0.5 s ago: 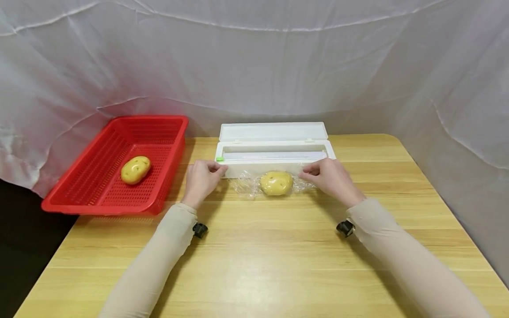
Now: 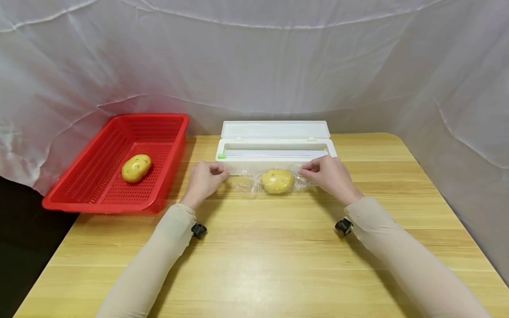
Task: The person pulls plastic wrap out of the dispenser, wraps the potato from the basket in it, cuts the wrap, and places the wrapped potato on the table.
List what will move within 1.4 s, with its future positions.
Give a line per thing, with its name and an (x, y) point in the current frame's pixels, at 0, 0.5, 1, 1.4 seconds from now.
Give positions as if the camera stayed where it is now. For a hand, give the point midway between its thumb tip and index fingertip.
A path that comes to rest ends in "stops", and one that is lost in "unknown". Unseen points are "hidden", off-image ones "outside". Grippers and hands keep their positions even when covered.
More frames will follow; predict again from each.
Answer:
right hand: (301, 171) (303, 180) (318, 180) unknown

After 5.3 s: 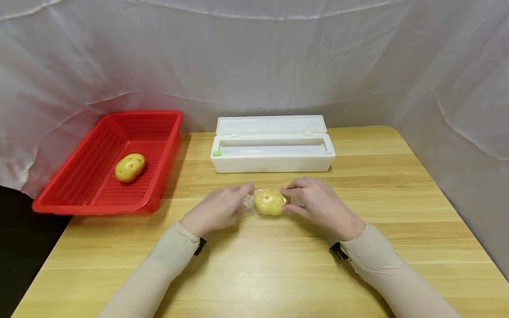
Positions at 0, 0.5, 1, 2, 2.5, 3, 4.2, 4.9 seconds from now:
clear plastic wrap sheet: (267, 202) (267, 203) (267, 202) (271, 201) (268, 202) (269, 202) (278, 204) (276, 205)
left hand: (248, 203) (249, 209) (239, 206) (265, 197) (257, 195) unknown

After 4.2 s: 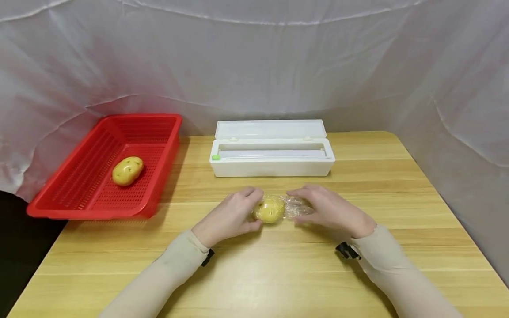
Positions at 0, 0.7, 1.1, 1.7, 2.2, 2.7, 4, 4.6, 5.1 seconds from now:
yellow potato: (270, 209) (269, 212) (268, 212) (269, 214) (268, 209) (270, 211) (269, 210) (284, 200) (331, 187)
clear plastic wrap sheet: (278, 208) (276, 210) (270, 210) (270, 212) (264, 209) (265, 210) (265, 209) (281, 199) (330, 185)
left hand: (262, 214) (263, 216) (263, 216) (263, 216) (263, 213) (261, 211) (257, 206) (249, 200) (239, 202)
right hand: (290, 207) (292, 206) (287, 201) (279, 206) (273, 209) (271, 210) (273, 214) (288, 201) (334, 190)

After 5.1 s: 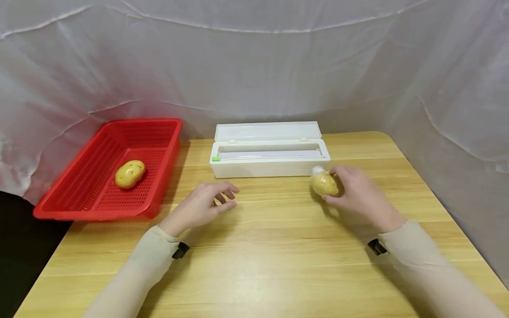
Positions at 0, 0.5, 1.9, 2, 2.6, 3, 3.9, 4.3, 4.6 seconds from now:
yellow potato: (326, 184) (368, 162) (374, 153) stops
clear plastic wrap sheet: (324, 181) (366, 159) (373, 150) (373, 150) stops
left hand: (239, 200) (230, 201) (222, 205) (222, 205) (219, 201) (213, 195) (232, 162) (239, 160) (242, 161)
right hand: (329, 187) (370, 165) (378, 146) (377, 147) (360, 161) (341, 172) (298, 158) (290, 156) (291, 155)

